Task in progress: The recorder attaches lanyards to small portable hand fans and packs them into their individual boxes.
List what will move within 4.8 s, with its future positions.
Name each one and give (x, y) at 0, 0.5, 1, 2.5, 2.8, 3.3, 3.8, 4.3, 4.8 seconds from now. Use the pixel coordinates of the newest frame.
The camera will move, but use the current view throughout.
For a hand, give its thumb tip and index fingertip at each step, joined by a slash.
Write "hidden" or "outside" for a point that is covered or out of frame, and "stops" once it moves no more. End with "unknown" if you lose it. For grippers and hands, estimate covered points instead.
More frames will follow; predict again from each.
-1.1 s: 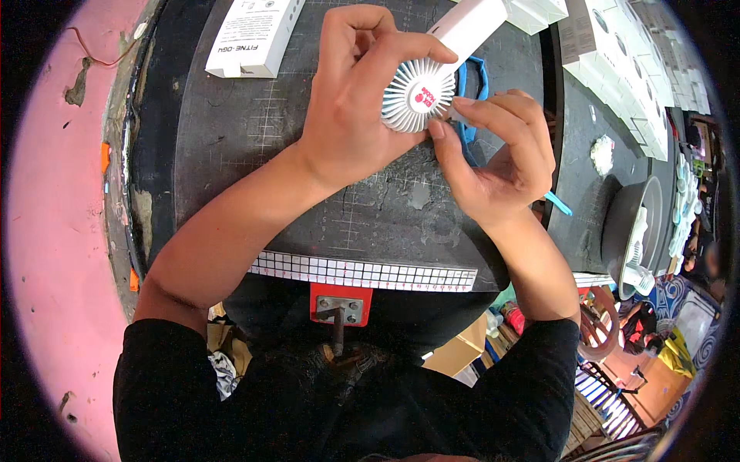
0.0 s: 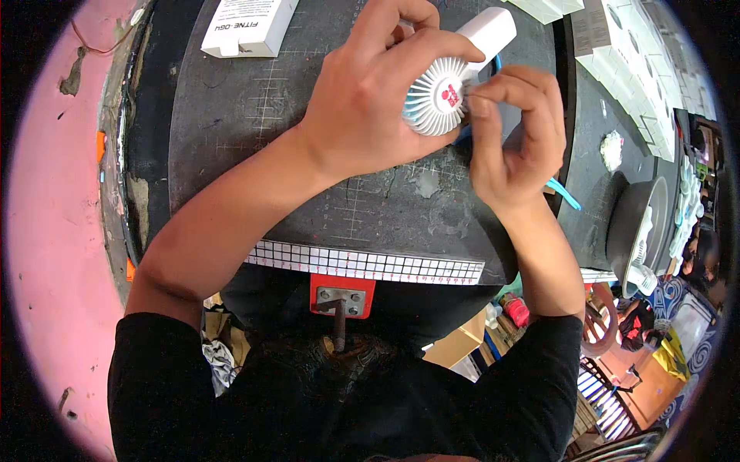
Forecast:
white portable hand fan with red logo: (451, 81) (435, 53) (439, 54) (451, 80) (447, 85) (452, 87) (450, 87) (439, 62) (445, 52)
small clear sticker film: (467, 95) (516, 57) (612, 145) hidden hidden hidden hidden hidden hidden
left hand: (455, 104)/(469, 48) (445, 88)/(453, 30) (448, 89)/(454, 33) (458, 97)/(469, 55) (463, 104)/(471, 54) (463, 109)/(467, 58) (467, 117)/(471, 58) (444, 92)/(455, 42) (453, 90)/(453, 35)
right hand: (465, 97)/(474, 87) (512, 78)/(543, 55) (615, 150)/(627, 141) (454, 121)/(459, 102) (453, 142)/(450, 107) (451, 139)/(455, 109) (447, 137)/(457, 113) (551, 65)/(575, 66) (569, 73)/(575, 77)

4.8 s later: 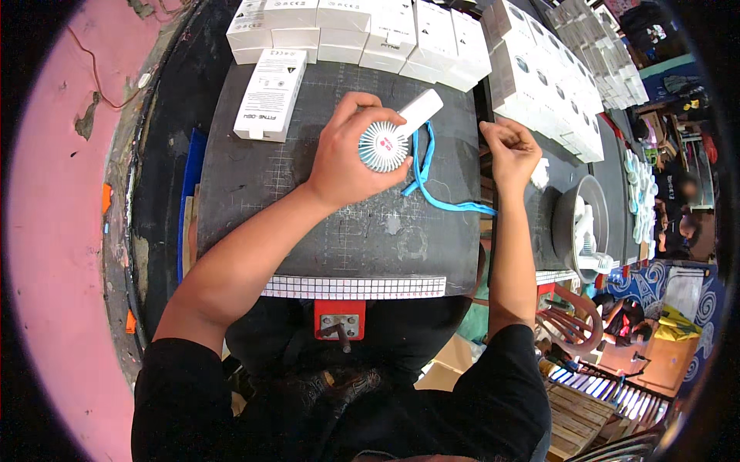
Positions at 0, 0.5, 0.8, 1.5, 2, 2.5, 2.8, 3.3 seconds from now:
right hand: (487, 125)/(492, 127) (485, 129)/(487, 127) (486, 130)/(489, 131) (488, 126)/(496, 125) (489, 129)/(494, 132) (486, 132)/(488, 129) (485, 132)/(489, 124) (489, 125)/(490, 112)

